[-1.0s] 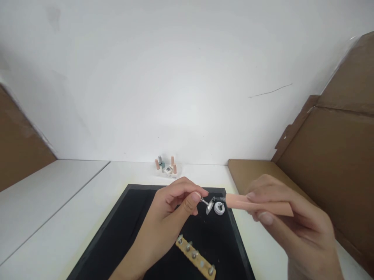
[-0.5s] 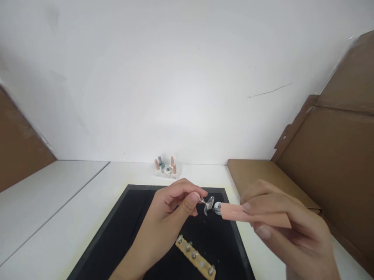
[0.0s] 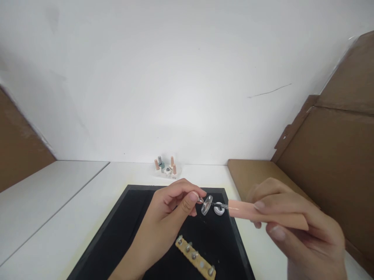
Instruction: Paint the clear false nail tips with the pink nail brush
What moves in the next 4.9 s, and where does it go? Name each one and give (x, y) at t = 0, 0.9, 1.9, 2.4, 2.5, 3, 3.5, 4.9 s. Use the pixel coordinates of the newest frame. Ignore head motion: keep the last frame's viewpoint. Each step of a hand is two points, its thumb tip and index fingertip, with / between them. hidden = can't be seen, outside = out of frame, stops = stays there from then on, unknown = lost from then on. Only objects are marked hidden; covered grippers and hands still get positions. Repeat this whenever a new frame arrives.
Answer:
pink nail brush: (262, 214) (260, 206) (257, 212) (258, 213) (261, 209) (255, 217) (264, 222) (269, 209)
clear false nail tip on metal holder: (206, 205) (207, 209) (205, 204) (204, 204) (203, 204) (204, 202) (203, 200) (199, 203)
left hand: (213, 190)/(220, 201) (213, 193)/(220, 205) (219, 192)/(224, 205) (219, 192)/(224, 205) (219, 193)/(224, 205) (220, 190)/(225, 202) (217, 188)/(224, 202) (215, 192)/(218, 208)
right hand: (280, 226)/(268, 214) (275, 212)/(268, 203) (277, 224)/(264, 211) (275, 226)/(263, 212) (279, 220)/(267, 207) (270, 226)/(260, 215) (283, 235)/(268, 218) (284, 217)/(275, 204)

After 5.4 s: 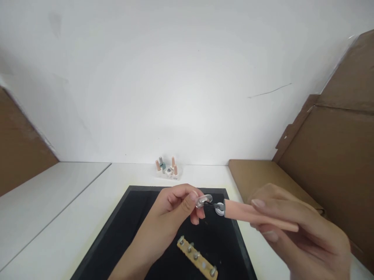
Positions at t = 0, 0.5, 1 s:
pink nail brush: (255, 215) (248, 217) (252, 214)
right hand: (269, 226)/(264, 207) (264, 226)/(253, 220) (266, 220)/(256, 214)

